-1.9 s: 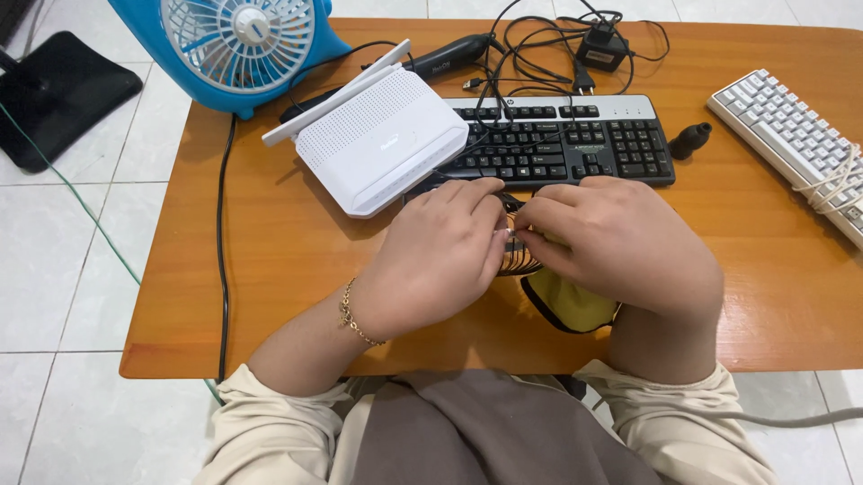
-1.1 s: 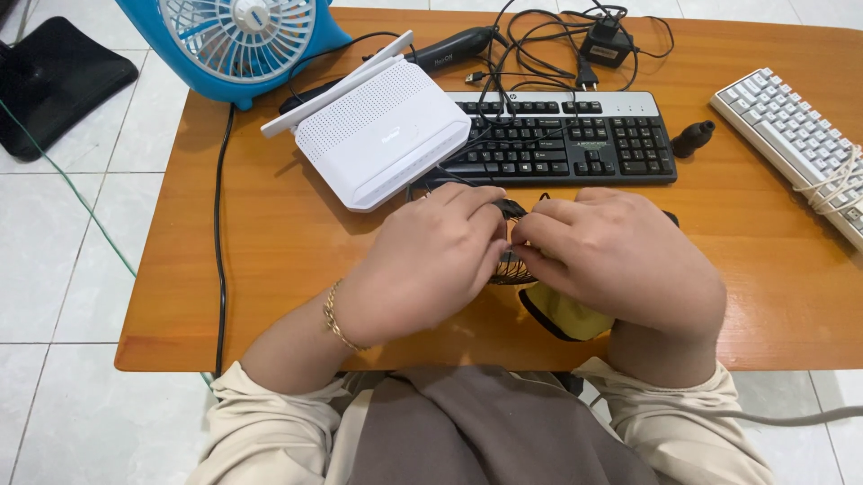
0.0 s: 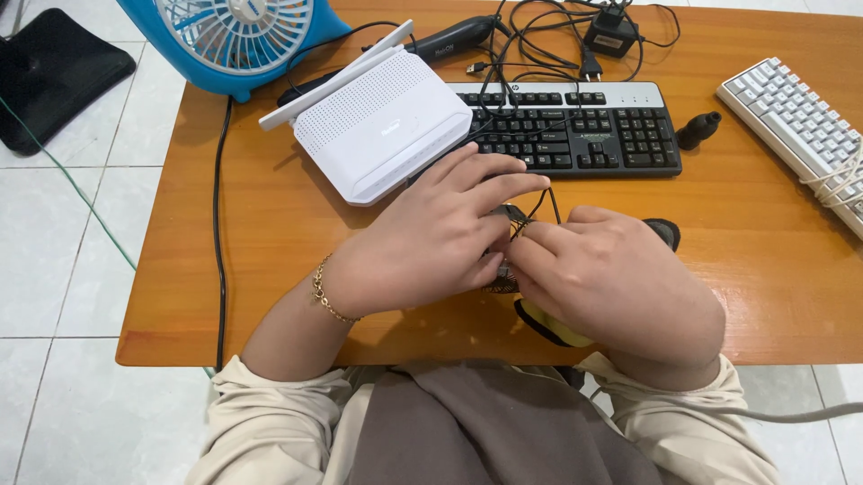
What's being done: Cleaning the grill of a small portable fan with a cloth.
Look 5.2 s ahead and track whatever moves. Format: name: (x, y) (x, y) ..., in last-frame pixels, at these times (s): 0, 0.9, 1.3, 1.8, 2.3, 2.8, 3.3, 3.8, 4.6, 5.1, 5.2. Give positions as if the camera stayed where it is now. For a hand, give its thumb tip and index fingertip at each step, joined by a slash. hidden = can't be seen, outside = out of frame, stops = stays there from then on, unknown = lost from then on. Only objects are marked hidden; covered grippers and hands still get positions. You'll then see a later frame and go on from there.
small black wire-grill fan: (504, 267) (504, 238) (506, 259) (504, 241) (504, 212) (498, 206) stops
yellow cloth with black trim: (550, 325) (563, 293) (568, 313) (565, 286) (564, 257) (564, 247) (558, 251) (557, 251) (555, 253) (573, 243) (568, 245)
left hand: (499, 260)/(487, 240) (494, 221)/(486, 202) (488, 254)/(506, 224) (490, 218)/(494, 198) (492, 165)/(482, 160) (480, 158)/(467, 141) (483, 164)/(473, 151) (479, 170)/(472, 157) (478, 181)/(485, 136) (481, 175)/(481, 146) (482, 174)/(484, 139)
right hand: (519, 277)/(540, 268) (525, 232)/(527, 206) (527, 264)/(521, 245) (518, 235)/(530, 213) (532, 176)/(544, 163) (534, 159)/(544, 145) (522, 150)/(541, 151) (514, 154)/(516, 140) (520, 150)/(535, 147) (549, 145)/(557, 140) (539, 154)/(549, 147)

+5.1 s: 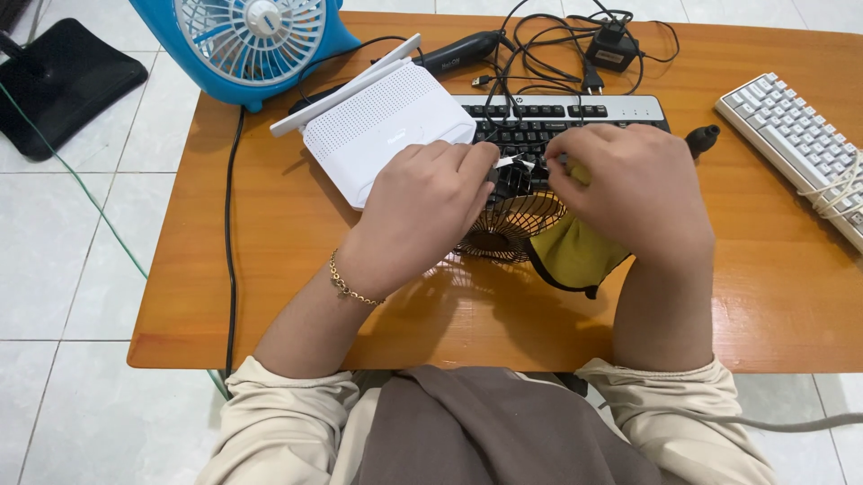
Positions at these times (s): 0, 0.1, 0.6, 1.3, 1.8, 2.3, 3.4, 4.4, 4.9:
left hand: (487, 186)/(487, 159) (487, 185)/(490, 152) (489, 185)/(493, 150) (489, 187)/(492, 155) (494, 188)/(496, 160) (491, 185)/(490, 172) (506, 170)/(489, 166) stops
right hand: (553, 158)/(561, 154) (543, 166)/(552, 160) (541, 164)/(548, 158) (540, 169)/(550, 160) (539, 167)/(541, 156) (530, 182)/(535, 157) (530, 177)/(540, 160) (522, 176)/(535, 155) (521, 177)/(534, 156)

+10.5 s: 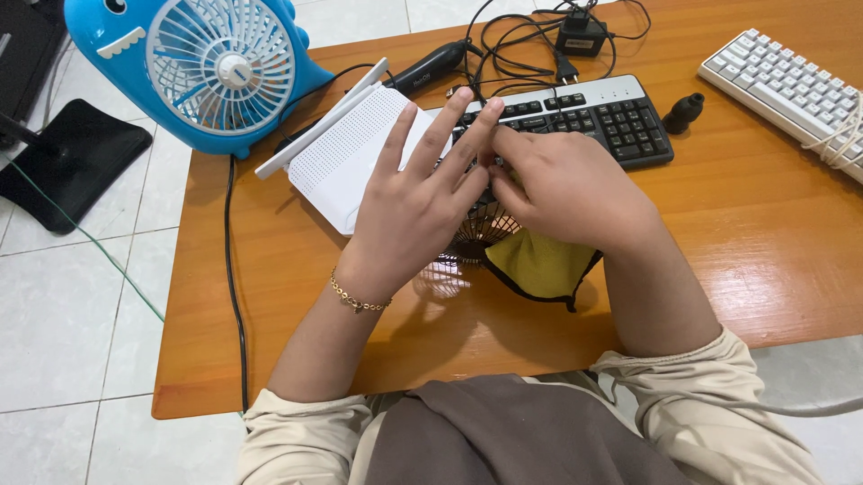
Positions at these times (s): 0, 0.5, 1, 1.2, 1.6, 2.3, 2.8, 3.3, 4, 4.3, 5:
small black wire-grill fan: (479, 222) (472, 218) (467, 218) (468, 218) (464, 217) (459, 219) stops
left hand: (482, 172)/(467, 176) (460, 175)/(465, 151) (438, 179)/(438, 177) (442, 182)/(437, 180) (437, 178)/(429, 168) (435, 181)/(436, 169) (442, 175)/(448, 170) (445, 176)/(449, 171) (444, 178)/(447, 171) (445, 180)/(440, 161) (437, 181)/(413, 164)
right hand: (496, 172)/(496, 150) (492, 176)/(493, 158) (493, 176)/(491, 158) (491, 178)/(490, 158) (487, 180)/(490, 158) (481, 188)/(474, 161) (480, 176)/(478, 157) (471, 181)/(478, 160) (465, 185)/(478, 162) stops

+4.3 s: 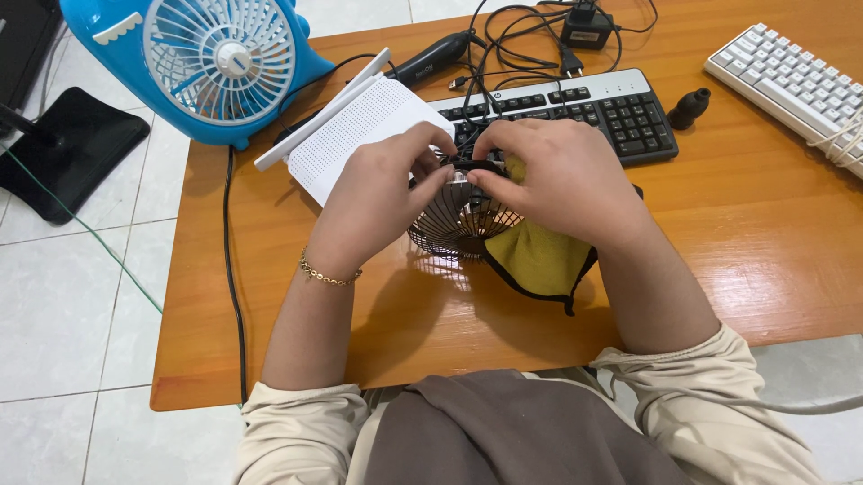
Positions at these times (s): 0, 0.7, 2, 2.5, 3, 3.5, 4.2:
left hand: (451, 171)/(446, 152) (442, 173)/(418, 155) (440, 179)/(448, 175) (449, 175)/(456, 169) (447, 165)/(449, 162) (441, 156)/(438, 155) (445, 166)/(439, 176)

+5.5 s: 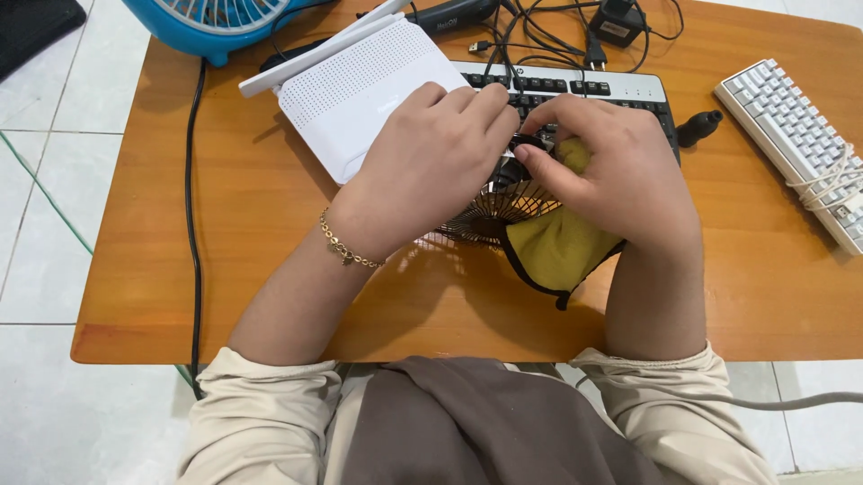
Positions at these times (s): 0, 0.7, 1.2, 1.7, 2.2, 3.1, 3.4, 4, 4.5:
left hand: (489, 141)/(491, 131) (494, 157)/(503, 139) (501, 159)/(495, 149) (498, 156)/(496, 146) (506, 157)/(510, 133) (513, 160)/(520, 129) (509, 156)/(526, 125) (514, 156)/(528, 128) (519, 162)/(531, 125)

